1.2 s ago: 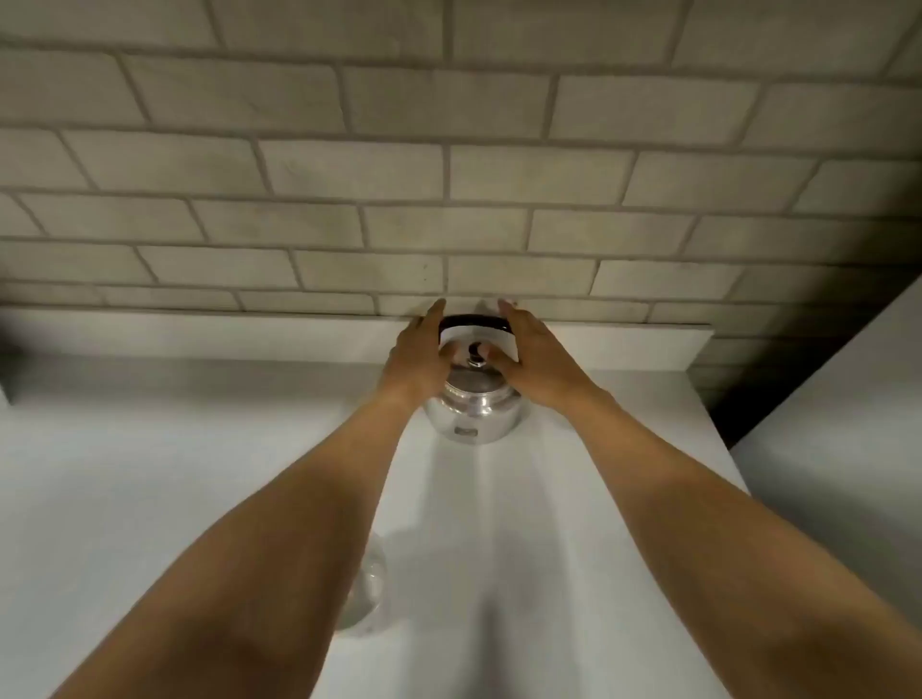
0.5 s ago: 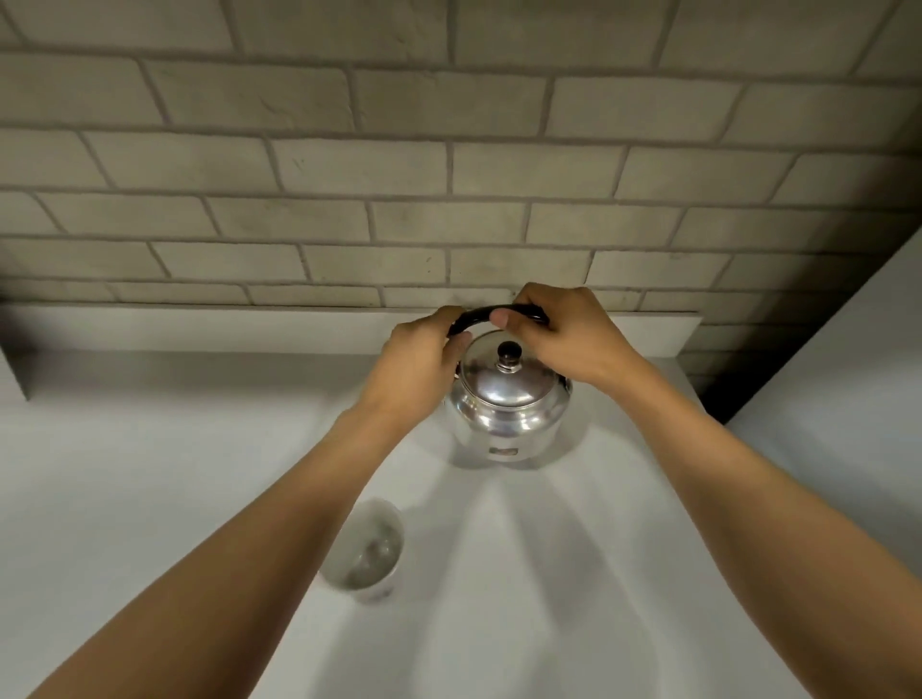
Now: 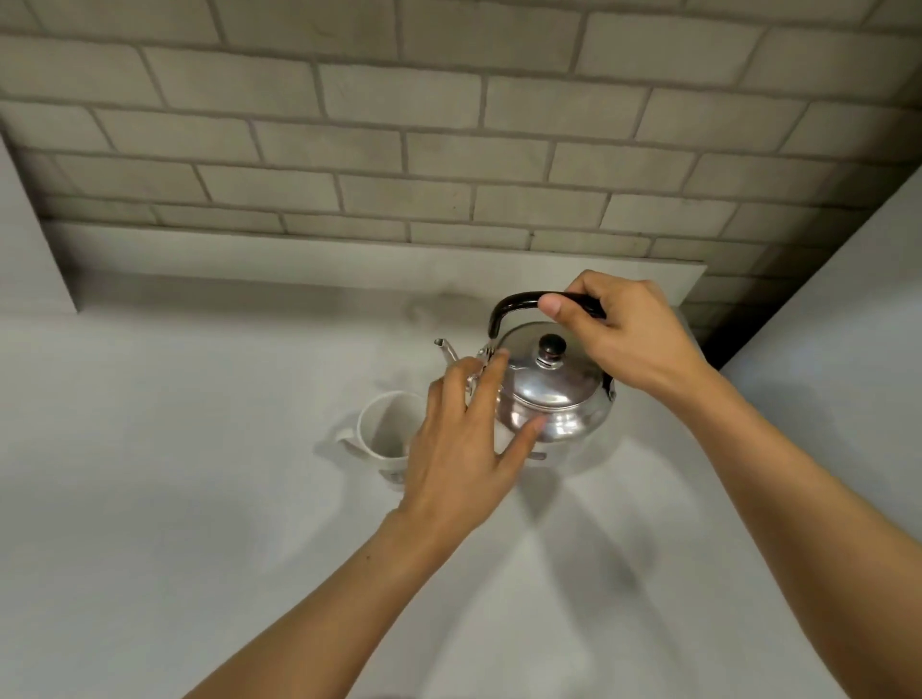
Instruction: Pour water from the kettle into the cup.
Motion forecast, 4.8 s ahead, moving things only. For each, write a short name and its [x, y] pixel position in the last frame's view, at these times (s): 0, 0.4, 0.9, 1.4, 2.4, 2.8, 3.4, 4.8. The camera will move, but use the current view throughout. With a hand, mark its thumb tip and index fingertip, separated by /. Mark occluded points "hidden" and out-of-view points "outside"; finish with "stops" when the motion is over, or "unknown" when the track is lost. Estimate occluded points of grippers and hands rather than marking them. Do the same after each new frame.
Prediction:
silver kettle with black handle: [549, 386] [560, 412] [550, 421] [549, 418] [562, 402] [567, 401] [566, 389] [565, 386]
left hand: [536, 417]/[502, 354] [558, 443]/[528, 371] [539, 446]/[498, 377] [523, 446]/[482, 375] [528, 430]/[490, 365] [528, 430]/[491, 366] [525, 417]/[487, 357] [520, 414]/[494, 360]
right hand: [548, 294]/[566, 318] [547, 321]/[569, 343] [490, 330]/[517, 338] [433, 346]/[455, 339] [409, 349]/[441, 339] [410, 351]/[449, 341] [396, 345]/[431, 331] [390, 346]/[429, 324]

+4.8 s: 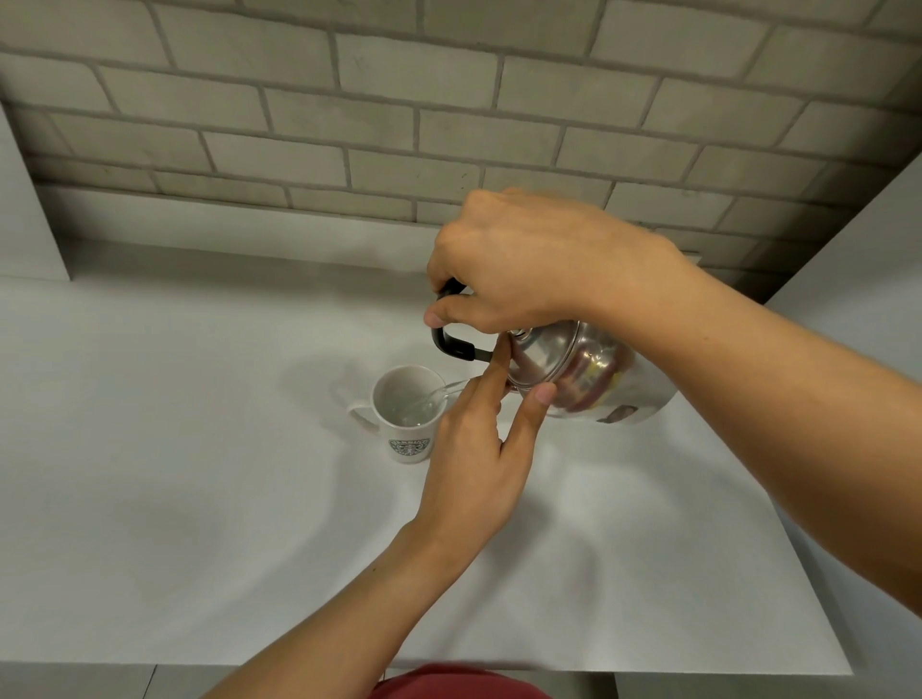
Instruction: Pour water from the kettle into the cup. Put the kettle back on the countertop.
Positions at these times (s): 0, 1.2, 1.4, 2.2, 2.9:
silver kettle with black handle: [582, 356] [565, 414] [566, 418] [519, 277] [497, 281]
left hand: [540, 381]/[513, 331] [507, 352]/[507, 312] [523, 345]/[536, 320] [482, 223]/[498, 196] [466, 238]/[478, 222]
right hand: [420, 311]/[454, 293] [555, 325]/[549, 317] [577, 329]/[570, 323] [573, 232]/[554, 219] [548, 253]/[527, 231]

